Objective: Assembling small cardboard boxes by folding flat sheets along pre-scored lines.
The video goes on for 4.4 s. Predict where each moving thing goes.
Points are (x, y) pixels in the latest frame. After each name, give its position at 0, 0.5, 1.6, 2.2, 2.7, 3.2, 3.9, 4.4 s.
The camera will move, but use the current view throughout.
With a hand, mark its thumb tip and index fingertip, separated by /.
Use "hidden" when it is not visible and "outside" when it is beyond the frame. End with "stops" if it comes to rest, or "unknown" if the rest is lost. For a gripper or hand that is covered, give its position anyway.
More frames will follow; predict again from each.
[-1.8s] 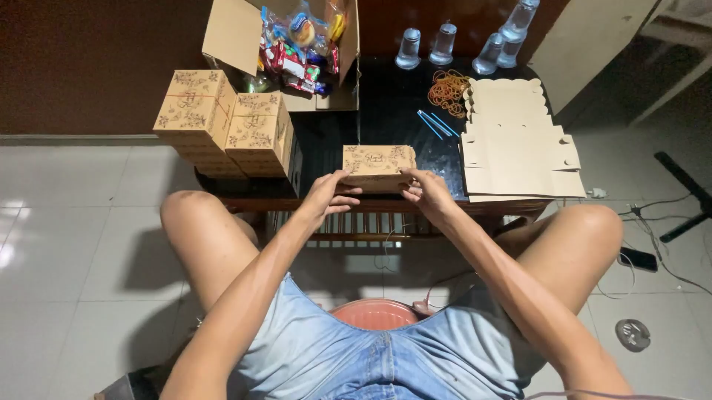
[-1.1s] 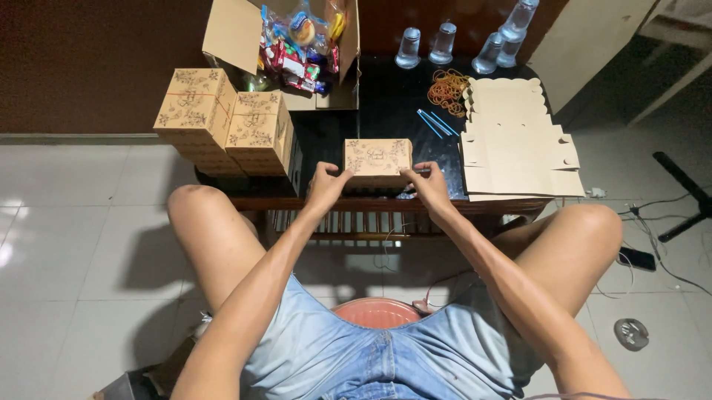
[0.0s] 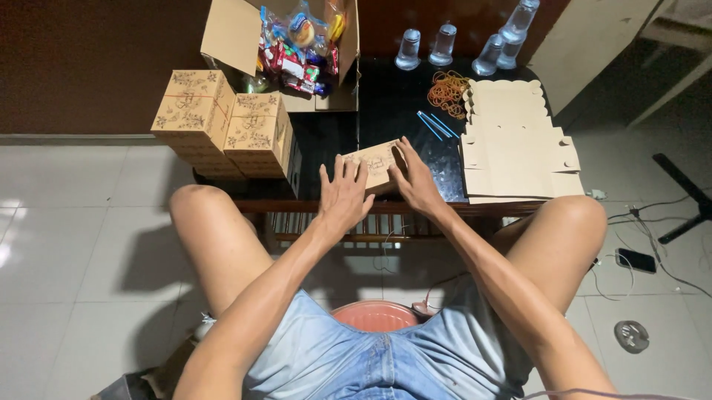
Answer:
brown floral-printed cardboard box: (376, 167) (384, 173) (391, 184) (391, 184) (391, 184) (391, 184) (394, 190) (391, 195)
thin orange rubber band: hidden hidden (385, 157) (383, 174) (378, 173) (389, 150) hidden hidden
left hand: (372, 199)/(364, 164) (363, 216)/(371, 172) (384, 172)/(382, 157) (376, 173)/(377, 180) (370, 168)/(366, 175) (371, 169)/(357, 176) (389, 173)/(369, 175) (388, 174)/(373, 179)
right hand: (391, 167)/(396, 141) (439, 125)/(444, 114) (390, 163)/(393, 145) (395, 168)/(395, 165) (382, 177)/(387, 179) (408, 151)/(429, 169) (402, 148)/(415, 182) (406, 150)/(402, 180)

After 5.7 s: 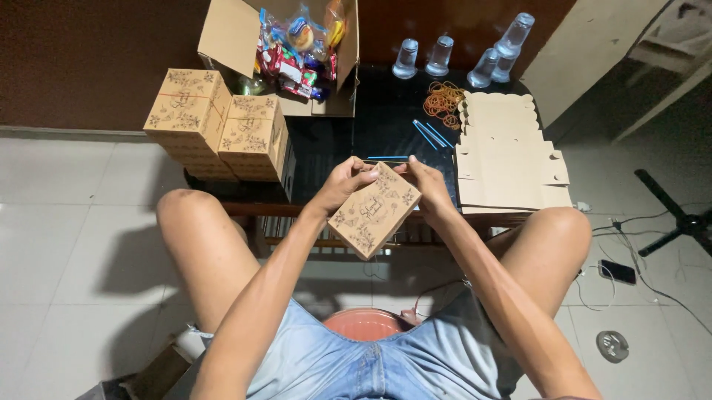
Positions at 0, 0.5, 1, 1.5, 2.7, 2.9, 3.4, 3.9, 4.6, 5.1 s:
brown floral-printed cardboard box: (374, 210) (373, 210) (363, 194) (358, 185) (395, 163) (389, 165) (372, 188) (357, 182) (363, 178) (361, 178)
thin orange rubber band: (385, 163) (385, 166) (376, 154) (368, 165) (393, 150) (384, 157) (375, 178) (357, 176) hidden hidden
left hand: (381, 175)/(365, 174) (379, 176)/(366, 181) (364, 159)/(351, 166) (356, 152)/(343, 164) (370, 161)/(370, 170) (364, 159)/(364, 168) (373, 185)/(370, 166) (341, 166)/(333, 154) (355, 180)/(335, 158) (354, 180)/(334, 158)
right hand: (411, 159)/(396, 170) (397, 156)/(417, 186) (408, 146)/(408, 190) (390, 159)/(405, 194) (403, 148)/(399, 159) (393, 147)/(397, 161) (393, 162)/(422, 155) (373, 192)/(376, 177) (359, 194)/(374, 161) (366, 196)/(357, 167)

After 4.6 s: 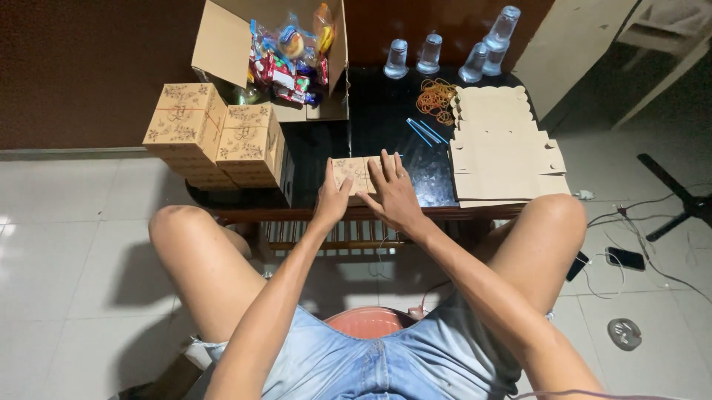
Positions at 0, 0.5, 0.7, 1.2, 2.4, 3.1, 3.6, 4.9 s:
left hand: (351, 179)/(330, 159) (349, 179)/(330, 159) (351, 180)/(331, 160) (354, 179)/(328, 152) (373, 189)/(360, 190) (367, 196)/(365, 195) (361, 193)/(360, 193) (345, 183)/(335, 170)
right hand: (356, 193)/(368, 160) (363, 194)/(352, 166) (363, 197)/(353, 167) (367, 180)/(384, 150) (381, 172)/(394, 155) (378, 171)/(394, 157) (359, 191)/(391, 152) (397, 346)/(386, 347)

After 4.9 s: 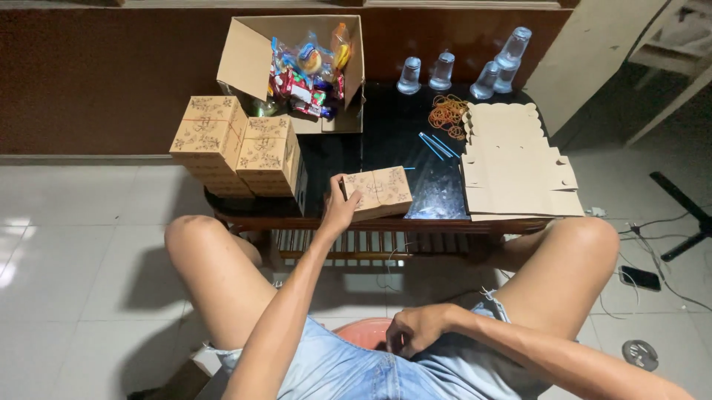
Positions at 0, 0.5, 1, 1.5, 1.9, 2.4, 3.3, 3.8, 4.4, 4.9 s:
brown floral-printed cardboard box: (376, 192) (381, 190) (390, 191) (392, 183) (391, 189) (305, 135) (262, 141) (256, 132) stops
thin orange rubber band: (376, 188) (382, 185) (390, 186) (393, 177) (392, 182) (299, 126) (257, 133) (252, 124) stops
left hand: (356, 192)/(347, 180) (366, 192)/(346, 188) (392, 228)/(373, 183) (389, 207)/(372, 177) (388, 209)/(368, 180) (312, 156)/(272, 139) (296, 164)/(249, 153) (277, 154)/(249, 139) (370, 195)/(353, 156) (368, 251)/(369, 209)
right hand: (405, 356)/(394, 357) (401, 357)/(390, 357) (403, 346)/(401, 345) (400, 266)/(406, 258) (397, 220)/(393, 216) (393, 212)/(393, 202) (386, 218)/(386, 211) (388, 215)/(385, 210) (439, 166)/(442, 162) (466, 220)/(465, 187)

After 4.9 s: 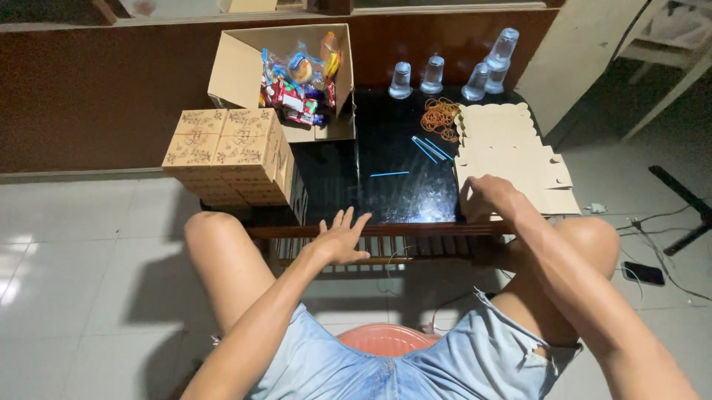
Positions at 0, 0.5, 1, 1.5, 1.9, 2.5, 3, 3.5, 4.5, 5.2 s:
flat die-cut cardboard sheet: (508, 158) (510, 160) (509, 159) (509, 155) (509, 156) (512, 156) (515, 136) (507, 157) stops
right hand: (466, 225)/(465, 191) (482, 214)/(477, 200) (504, 196)/(496, 194) (508, 195)/(505, 192) (504, 201)/(505, 197) (529, 185)/(524, 179) (554, 175)/(550, 163) (546, 176)/(559, 173) (523, 196)/(572, 204) (542, 204)/(564, 192)

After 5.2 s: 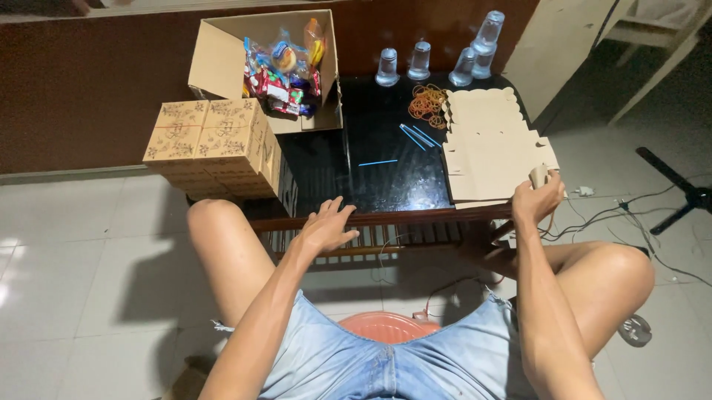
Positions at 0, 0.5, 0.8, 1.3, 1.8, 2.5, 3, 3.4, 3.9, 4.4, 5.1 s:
flat die-cut cardboard sheet: (494, 143) (492, 144) (492, 145) (499, 145) (498, 138) (501, 135) (508, 145) (519, 131) (519, 124) (551, 130) (508, 112)
left hand: (355, 234)/(352, 210) (355, 234)/(351, 209) (355, 234)/(351, 210) (357, 234)/(353, 209) (357, 234)/(353, 209) (355, 236)/(352, 211) (348, 239)/(345, 214) (342, 245)/(337, 220) (339, 250)/(334, 225) (346, 248)/(340, 223) (347, 250)/(343, 224)
right hand: (530, 185)/(551, 172) (546, 178)/(562, 179) (554, 167)/(559, 167) (557, 159)/(539, 159) (555, 140)/(541, 136) (493, 163)/(525, 173) (500, 167)/(523, 183) (516, 170)/(514, 174) (524, 161)/(526, 158) (549, 169)/(552, 176) (504, 141)/(502, 141)

